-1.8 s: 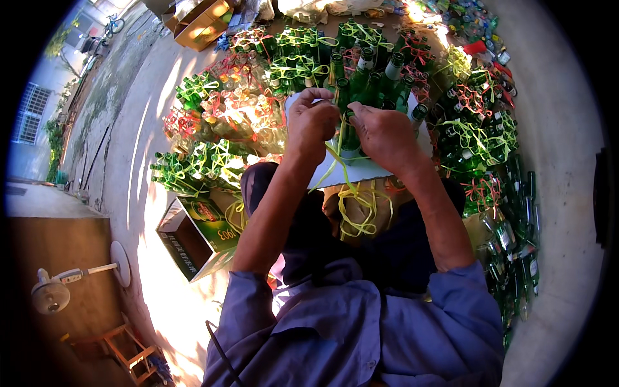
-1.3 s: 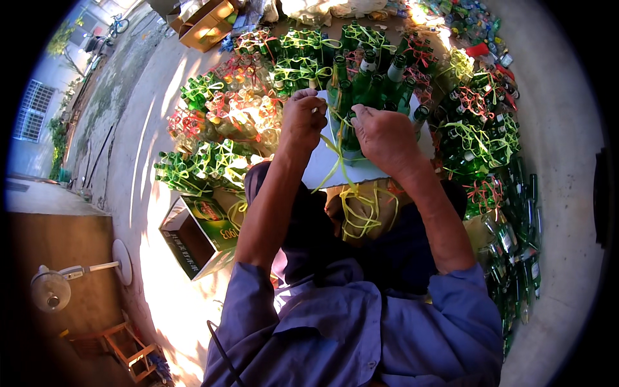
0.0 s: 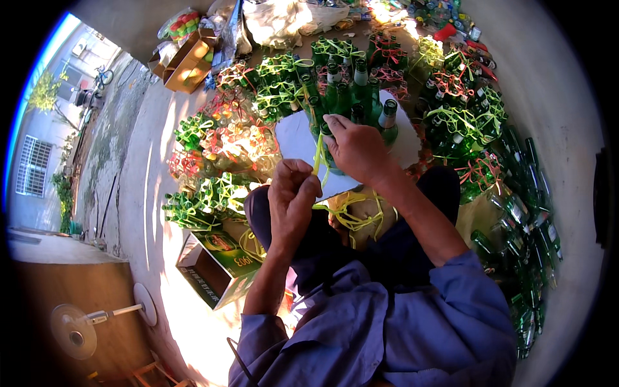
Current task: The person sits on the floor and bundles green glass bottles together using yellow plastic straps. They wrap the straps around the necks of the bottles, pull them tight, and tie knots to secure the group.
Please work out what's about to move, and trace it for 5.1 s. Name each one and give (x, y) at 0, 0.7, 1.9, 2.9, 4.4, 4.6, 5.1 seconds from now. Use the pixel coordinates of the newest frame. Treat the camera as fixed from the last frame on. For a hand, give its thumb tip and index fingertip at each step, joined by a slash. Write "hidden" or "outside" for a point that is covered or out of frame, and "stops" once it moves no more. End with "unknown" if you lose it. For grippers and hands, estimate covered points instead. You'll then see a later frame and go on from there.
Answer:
yellow plastic strap: (319, 155) (331, 178) (341, 98) (319, 114) (380, 81) (380, 81) (355, 153)
left hand: (314, 179)/(308, 168) (308, 209)/(305, 197) (297, 117)/(298, 117) (262, 116)/(263, 113) (346, 48)/(344, 48) (352, 52)/(346, 53) (320, 75)/(321, 73)
right hand: (329, 139)/(329, 117) (346, 165)/(341, 159) (390, 129)/(378, 139) (396, 129)/(387, 138) (407, 132)/(398, 138) (407, 131)/(399, 136) (400, 131)/(394, 134)

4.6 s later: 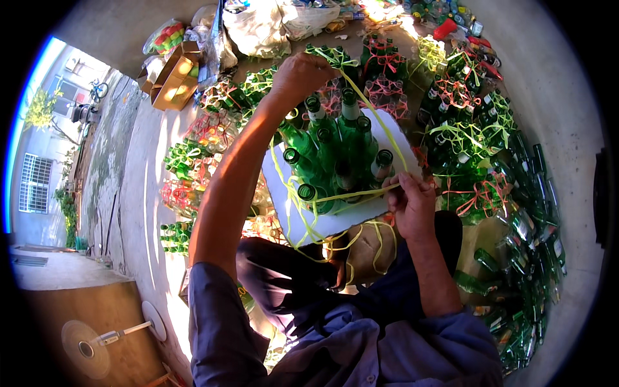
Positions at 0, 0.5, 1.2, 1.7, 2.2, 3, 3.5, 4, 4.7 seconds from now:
yellow plastic strap: (372, 110) (345, 195) (321, 191) (319, 196) (314, 217) (343, 181) (345, 178) (345, 178) (338, 182)
left hand: (337, 73)/(331, 73) (303, 100)/(304, 96) (261, 186)/(269, 190) (273, 205)/(284, 207) (318, 239)/(330, 242) (317, 186)/(295, 171) (320, 177)/(313, 167) (323, 174)/(321, 170) (327, 174)/(307, 167)
right hand: (405, 173)/(395, 180) (396, 171)/(390, 175) (355, 217)/(349, 222) (306, 267)/(298, 259) (335, 258)/(334, 263) (328, 218)/(323, 228) (327, 225)/(330, 241) (334, 228)/(335, 242) (330, 231)/(331, 244)

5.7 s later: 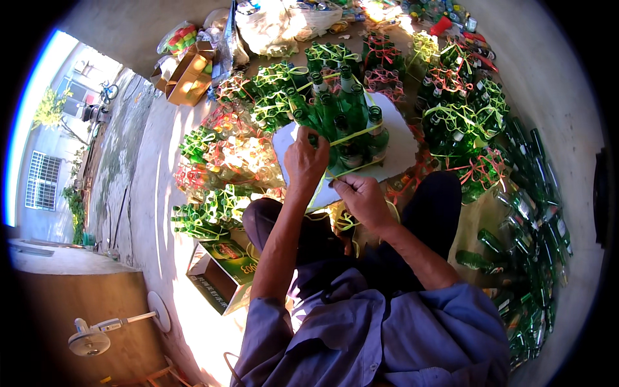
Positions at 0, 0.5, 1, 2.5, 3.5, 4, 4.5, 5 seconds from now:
yellow plastic strap: (343, 140) (340, 154) (335, 162) (330, 176) (339, 173) (346, 171) stops
left hand: (322, 138)/(315, 138) (321, 137)/(313, 138) (321, 138)/(312, 139) (321, 136)/(292, 115) (324, 136)/(296, 112) (324, 132)/(297, 110) (326, 132)/(300, 109) (327, 133)/(302, 109)
right hand: (337, 184)/(336, 186) (358, 150)/(355, 133) (348, 165)/(340, 164) (338, 191)/(348, 198) (352, 187)/(358, 195) (346, 148)/(353, 132) (343, 145)/(352, 139) (348, 153)/(355, 145)

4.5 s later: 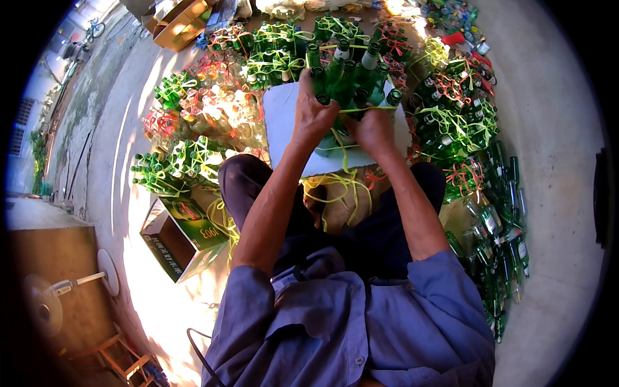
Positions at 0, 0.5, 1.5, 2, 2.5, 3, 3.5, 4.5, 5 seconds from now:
yellow plastic strap: (340, 143) (343, 147) (345, 141) (348, 137) (350, 130) stops
bundle of green glass bottles: (350, 92) (353, 95) (356, 94) (356, 97) (357, 97) (355, 92) (359, 102) (356, 99) (354, 99)
left hand: (332, 99)/(311, 69) (333, 100)/(314, 69) (336, 104)/(318, 72) (337, 107)/(318, 72) (338, 109)/(320, 75) (340, 112)/(320, 76) (338, 117)/(319, 79) (335, 112)/(318, 77) (335, 114)/(319, 78)
right hand: (344, 117)/(354, 113) (348, 126)/(356, 121) (360, 139)/(362, 131) (379, 162)/(376, 154) (391, 147)/(384, 145) (371, 52)/(367, 33) (356, 67)/(355, 52) (357, 85)/(362, 72) (360, 87)/(358, 73)

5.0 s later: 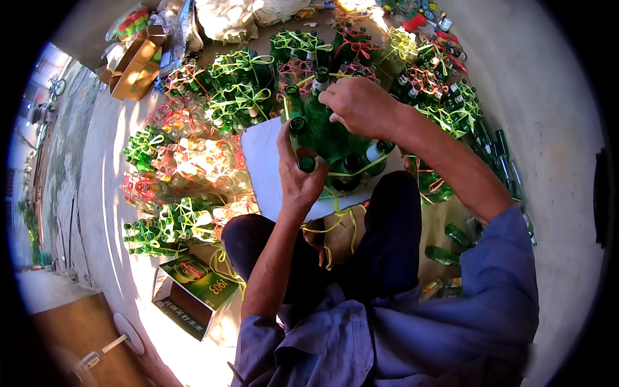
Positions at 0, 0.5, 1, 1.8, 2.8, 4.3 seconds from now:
yellow plastic strap: (337, 177) (332, 175) (318, 172) (319, 170) (335, 166) (341, 178)
green glass bottle: (442, 255) (442, 255) (442, 255) (442, 254) (472, 124) (354, 117)
left hand: (316, 160)/(291, 122) (318, 159)/(292, 121) (303, 158)/(274, 122) (301, 156)/(275, 121) (318, 150)/(289, 114) (334, 144)/(297, 115)
right hand: (337, 119)/(332, 105) (343, 112)/(337, 82) (461, 195)/(469, 194) (449, 253)/(453, 257) (535, 116)/(527, 117) (368, 79)/(374, 68)

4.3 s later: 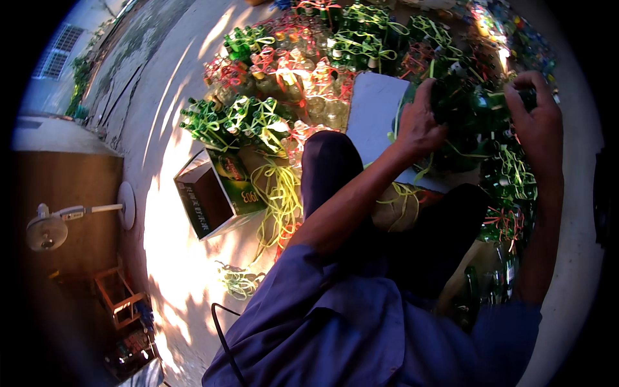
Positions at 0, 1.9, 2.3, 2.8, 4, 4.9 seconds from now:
bundle of green glass bottles: (459, 116) (454, 139) (448, 135) (453, 130) stops
green glass bottle: (488, 108) (475, 123) (486, 121) (487, 119) (488, 107) (474, 114)
right hand: (510, 90)/(516, 86) (472, 66)/(480, 62) (500, 80)/(509, 80) (504, 87)/(510, 82) (495, 83)/(497, 88) (482, 81)/(481, 81)

